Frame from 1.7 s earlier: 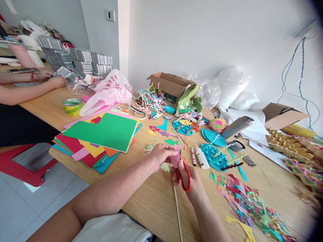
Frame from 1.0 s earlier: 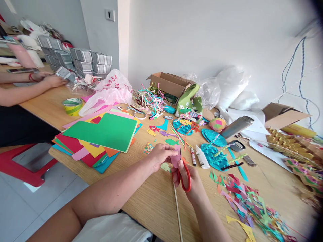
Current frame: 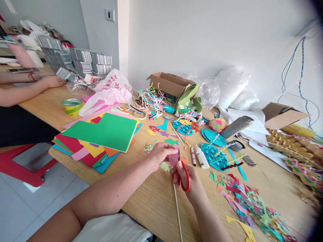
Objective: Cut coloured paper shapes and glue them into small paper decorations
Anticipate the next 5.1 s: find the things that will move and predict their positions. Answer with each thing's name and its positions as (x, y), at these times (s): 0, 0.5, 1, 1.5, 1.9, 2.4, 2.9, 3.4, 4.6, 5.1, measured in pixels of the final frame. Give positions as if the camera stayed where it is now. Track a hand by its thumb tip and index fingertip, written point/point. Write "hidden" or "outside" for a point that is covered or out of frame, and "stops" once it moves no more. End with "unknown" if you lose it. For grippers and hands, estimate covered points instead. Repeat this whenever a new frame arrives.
red-handled scissors: (183, 172) (183, 172) (182, 172) (182, 172) (182, 172) (182, 172) (181, 172) (181, 173) (199, 168) (201, 166)
striped paper fish with pink backing: (174, 159) (174, 159) (173, 159) (173, 159) (173, 158) (173, 158) (173, 158) (173, 158) (181, 156) (183, 159)
right hand: (177, 160)/(172, 174) (177, 160)/(172, 173) (176, 160)/(172, 173) (176, 160)/(172, 173) (176, 160)/(172, 173) (176, 160)/(171, 173) (175, 161)/(171, 173) (175, 161)/(171, 174) (186, 159)/(187, 158) (190, 157)/(190, 158)

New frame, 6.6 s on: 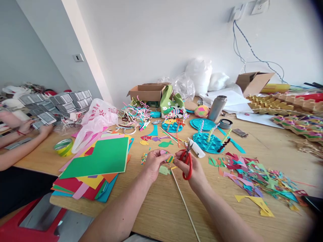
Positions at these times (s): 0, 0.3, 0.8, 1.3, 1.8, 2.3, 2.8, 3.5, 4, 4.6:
left hand: (172, 155)/(170, 154) (174, 155)/(172, 157) (174, 154)/(172, 158) (169, 149)/(169, 155) (162, 144)/(165, 151) (165, 149)/(163, 150) (168, 151)/(166, 151) (170, 152)/(167, 155) (161, 143)/(165, 152) (168, 152)/(165, 152)
right hand: (173, 158)/(177, 156) (173, 158)/(177, 156) (174, 157)/(178, 156) (174, 158)/(178, 155) (174, 157)/(179, 155) (182, 151)/(183, 152) (177, 153)/(182, 152) (177, 153)/(182, 154) stops

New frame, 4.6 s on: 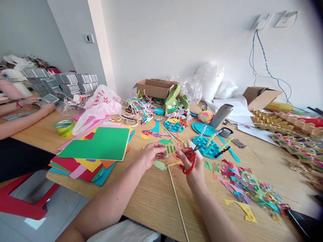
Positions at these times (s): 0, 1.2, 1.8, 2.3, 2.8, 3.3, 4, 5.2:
red-handled scissors: (190, 159) (184, 158) (212, 217) (221, 239) (224, 235) (221, 234) (209, 222) (209, 222)
striped paper fish with pink backing: (170, 149) (169, 146) (172, 150) (172, 151) (173, 152) (173, 153) (174, 157) (155, 130)
left hand: (170, 149)/(166, 148) (168, 147)/(165, 148) (170, 153)/(168, 152) (169, 159)/(168, 153) (168, 157)/(168, 151) (168, 157)/(169, 151) (172, 159)/(173, 153) (148, 131)/(147, 137)
right hand: (178, 150)/(181, 153) (173, 150)/(178, 153) (206, 207)/(214, 215) (220, 228)/(224, 235) (225, 227)/(222, 225) (222, 227)/(226, 230) (171, 157)/(173, 155) (167, 136)/(167, 137)

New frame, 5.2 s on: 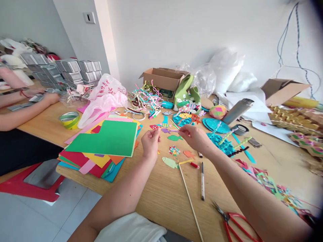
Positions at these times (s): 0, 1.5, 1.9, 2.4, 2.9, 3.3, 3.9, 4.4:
long wooden stick: (191, 203) (191, 203) (191, 203) (200, 203) (205, 196) (190, 173) (189, 174) (205, 161)
left hand: (160, 127)/(158, 133) (168, 131)/(164, 132) (172, 140)/(172, 136) (159, 144)/(166, 140) (160, 153)/(165, 159) (159, 157)/(162, 163) (159, 159)/(161, 167) (159, 161)/(161, 166)
right hand: (179, 133)/(179, 134) (215, 187)/(211, 188) (203, 187)/(206, 193) (196, 185)/(200, 195) (206, 182)/(200, 179) (194, 173)/(188, 169) (192, 176)/(186, 169) (200, 166)/(199, 161)

